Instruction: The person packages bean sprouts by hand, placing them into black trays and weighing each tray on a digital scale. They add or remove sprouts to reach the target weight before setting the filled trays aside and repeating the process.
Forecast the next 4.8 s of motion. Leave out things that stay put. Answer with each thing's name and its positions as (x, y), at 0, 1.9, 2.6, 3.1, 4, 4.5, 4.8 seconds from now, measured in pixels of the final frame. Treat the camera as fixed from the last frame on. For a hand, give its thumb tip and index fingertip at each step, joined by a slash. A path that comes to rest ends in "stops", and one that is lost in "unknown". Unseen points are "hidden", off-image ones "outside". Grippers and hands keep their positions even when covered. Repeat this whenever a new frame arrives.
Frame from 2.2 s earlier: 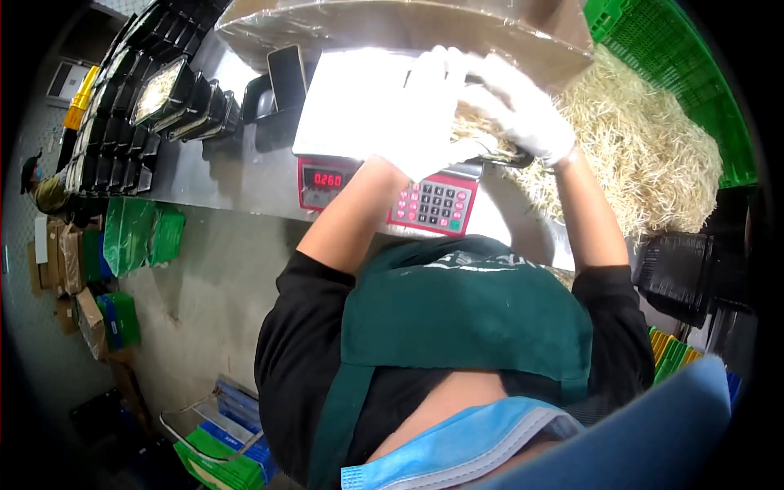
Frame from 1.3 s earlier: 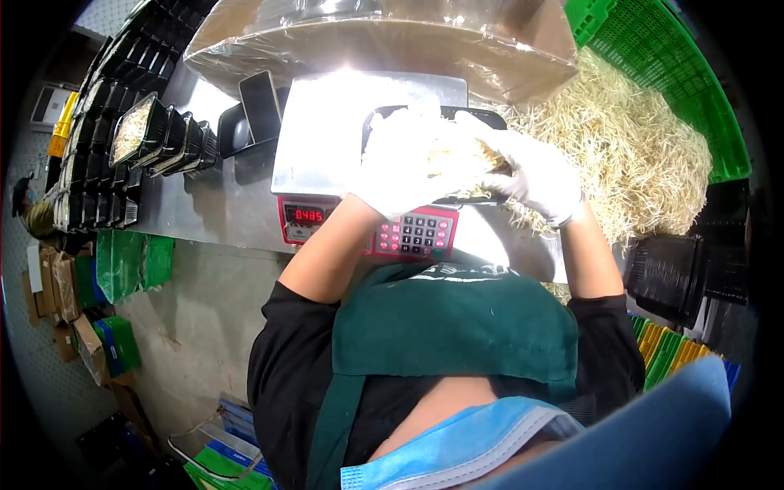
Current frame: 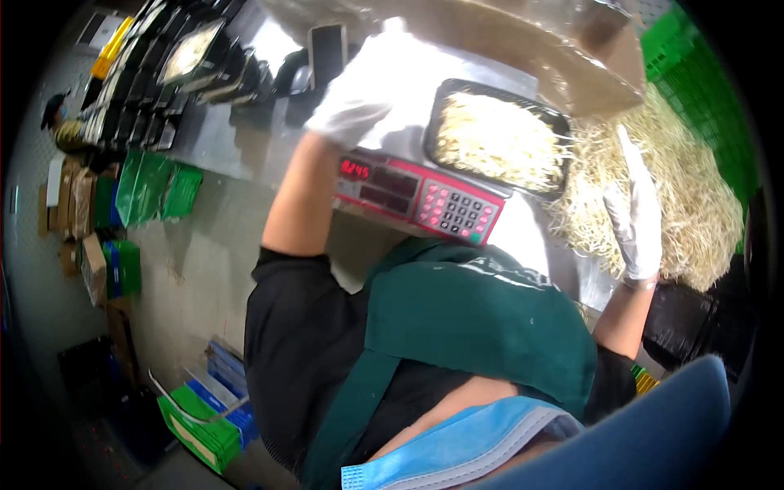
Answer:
black plastic tray of bean sprouts: (497, 138) (497, 138) (498, 139) (498, 136) (481, 119) (181, 41) (188, 35)
clear plastic lid: hidden hidden (498, 136) (498, 134) (481, 116) (175, 39) (180, 30)
left hand: (426, 97)/(427, 41) (348, 85)/(302, 50) (464, 75)/(465, 67) (431, 118)/(437, 122) (485, 148)/(495, 167) (159, 52)/(166, 56) (186, 48)/(202, 56)
right hand: (601, 181)/(614, 135) outside (559, 112)/(548, 103) (566, 166)/(558, 179) (447, 61)/(458, 42) (608, 232)/(599, 229) (576, 220)/(564, 221)

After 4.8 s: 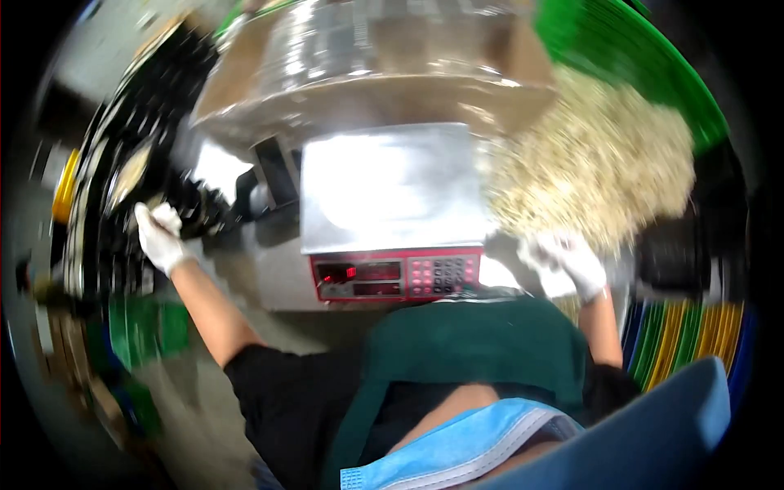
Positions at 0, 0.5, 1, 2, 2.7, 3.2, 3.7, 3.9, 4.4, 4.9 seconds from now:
black plastic tray of bean sprouts: hidden hidden hidden (467, 176) (389, 175) stops
bunch of bean sprouts: hidden hidden hidden hidden hidden hidden hidden hidden (564, 148) (556, 208)
left hand: (145, 197)/(163, 203) (614, 241)/(612, 228) (609, 241)/(607, 229) (449, 181)/(451, 169) (565, 207)/(557, 186) (573, 238)/(575, 252) (576, 228)/(582, 237) (585, 214)/(587, 219) (570, 204)/(569, 206) (544, 243)/(528, 235)
right hand: (545, 234)/(535, 239) (456, 148)/(407, 179) (596, 205)/(598, 172) (581, 193)/(580, 152) (535, 109)/(547, 118) (550, 115)/(556, 127) (552, 133)/(565, 146) (550, 152)/(562, 166) (599, 134)/(604, 135) (572, 172)/(566, 155)

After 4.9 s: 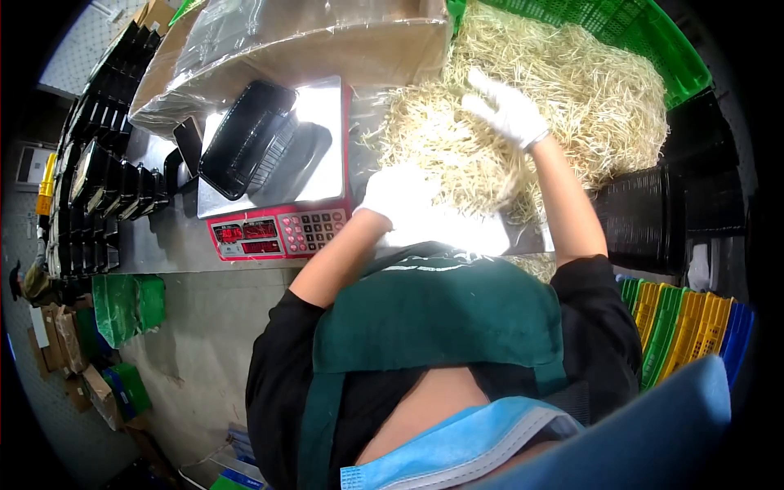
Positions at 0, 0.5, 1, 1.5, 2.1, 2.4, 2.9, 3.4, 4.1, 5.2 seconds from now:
black plastic tray of bean sprouts: (247, 138) (247, 138) (247, 138) (247, 138) (247, 138) (247, 138) (247, 138) (247, 138) (328, 87) (322, 144)
bunch of bean sprouts: (451, 153) (467, 131) (463, 150) (457, 148) (475, 140) (462, 163) (434, 160) (410, 146) (424, 144) (327, 141)
left hand: (433, 194)/(420, 187) (455, 143)/(457, 91) (452, 182)/(443, 116) (449, 195)/(437, 114) (418, 164)/(414, 126) (430, 200)/(440, 158) (416, 182)/(406, 136) (161, 222)/(106, 255) (303, 120)/(296, 69) (329, 164)/(310, 107)
right hand: (466, 110)/(470, 94) (480, 147)/(475, 103) (444, 113)/(448, 76) (466, 161)/(467, 104) (518, 142)/(520, 89) (479, 167)/(487, 113) (433, 191)/(459, 120) (422, 182)/(445, 112) (456, 153)/(447, 72) (361, 144)/(365, 138)

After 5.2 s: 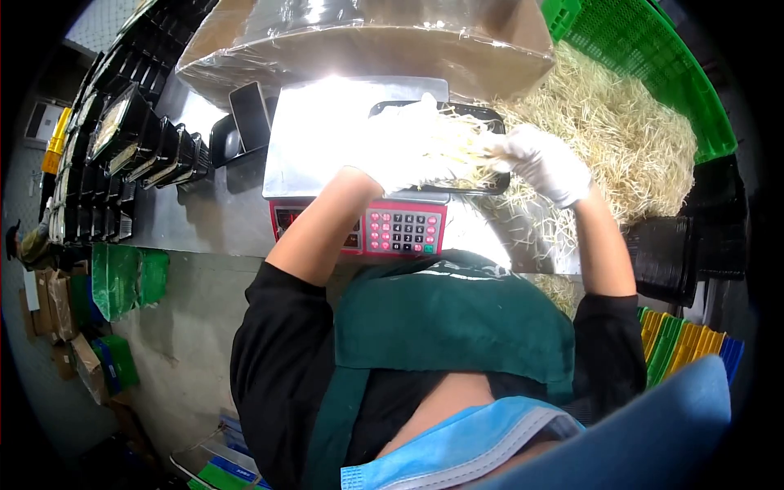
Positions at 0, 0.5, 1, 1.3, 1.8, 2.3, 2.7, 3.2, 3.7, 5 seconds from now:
black plastic tray of bean sprouts: (439, 147) (438, 147) (439, 146) (437, 147) (388, 148) (362, 155) (404, 141) (398, 147) (400, 138) (401, 148)
bunch of bean sprouts: (451, 147) (433, 147) (454, 147) (455, 149) (403, 152) (374, 153) (418, 140) (398, 147) (415, 132) (401, 149)
left hand: (445, 170)/(428, 106) (416, 189)/(400, 150) (460, 167)/(458, 130) (453, 175)/(450, 125) (402, 176)/(390, 141) (368, 178)/(352, 130) (406, 168)/(391, 106) (354, 146)/(337, 107) (426, 165)/(412, 123) (203, 148)/(215, 117)
right hand: (493, 161)/(496, 156) (482, 151)/(472, 106) (495, 158)/(493, 149) (519, 128)/(511, 109) (501, 256)/(529, 211) (448, 155)/(454, 121) (511, 133)/(517, 118) (503, 111)/(511, 73) (398, 137)/(397, 100) (536, 136)/(538, 137)

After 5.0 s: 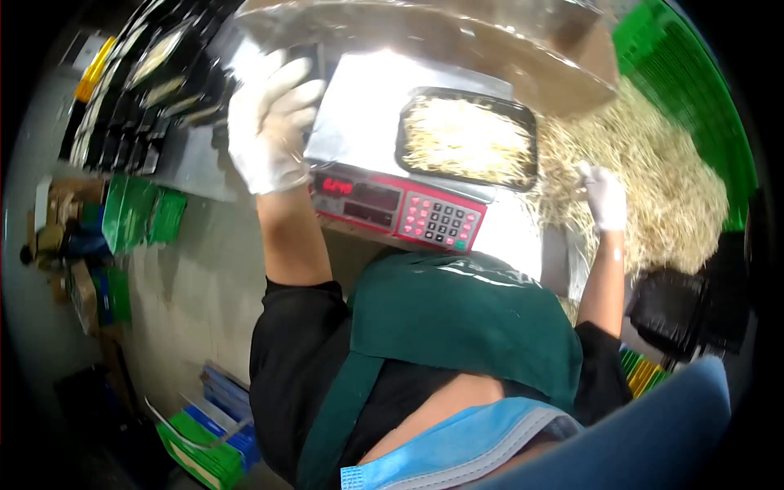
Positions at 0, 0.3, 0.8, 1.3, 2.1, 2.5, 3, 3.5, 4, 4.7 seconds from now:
black plastic tray of bean sprouts: (467, 138) (463, 138) (470, 145) (468, 144) (454, 127) (232, 166) (200, 156) (211, 153) stops
clear plastic lid: hidden (462, 134) (470, 142) (468, 141) (452, 125) (226, 167) (195, 156) (208, 152) stops
bunch of bean sprouts: (467, 140) (459, 141) (468, 146) (468, 145) (435, 134) (229, 168) (196, 156) (208, 152) stops
left hand: (263, 89)/(280, 61) (416, 109)/(428, 100) (434, 102)/(425, 87) (417, 159)/(427, 167) (472, 166)/(485, 176) (232, 185)/(239, 182) (215, 151)/(188, 171) (167, 62)/(162, 49) (291, 73)/(256, 29) (554, 154)/(551, 129)
right hand: (585, 162)/(586, 163) (531, 128)/(533, 96) (518, 114)/(507, 109) (525, 172)/(517, 195) (411, 82)/(434, 62) (573, 160)/(575, 140) (524, 179)/(532, 153) (530, 193)/(540, 166) (697, 290)/(717, 307) (585, 238)/(601, 208)

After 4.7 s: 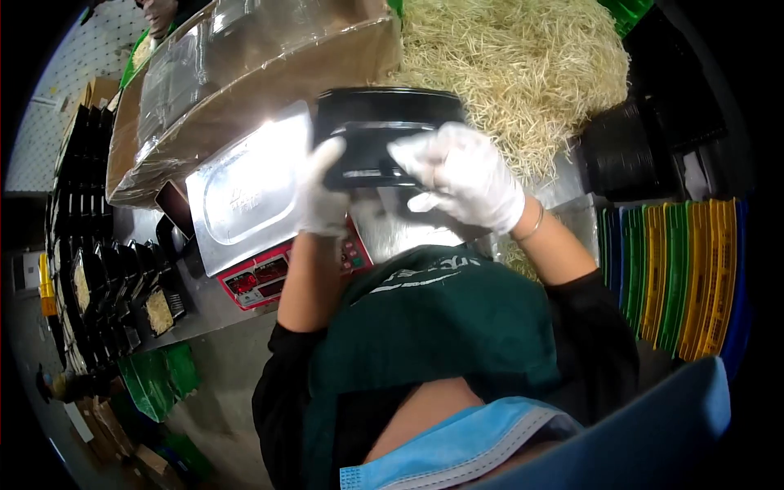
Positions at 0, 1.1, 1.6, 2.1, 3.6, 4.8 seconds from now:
black plastic tray of bean sprouts: (390, 137) (452, 144) (398, 135) (420, 131) (454, 156) (280, 168)
bunch of bean sprouts: hidden (454, 136) (403, 142) (418, 137) (442, 163) (284, 168)
left hand: (331, 144)/(332, 117) (421, 162)/(413, 129) (358, 154)/(353, 131) (376, 146)/(382, 140) (418, 180)/(405, 140) (244, 221)/(246, 199)
right hand: (425, 184)/(416, 144) (482, 128)/(465, 107) (488, 86)/(486, 69) (503, 102)/(499, 86) (464, 160)/(449, 127) (437, 102)/(447, 64)

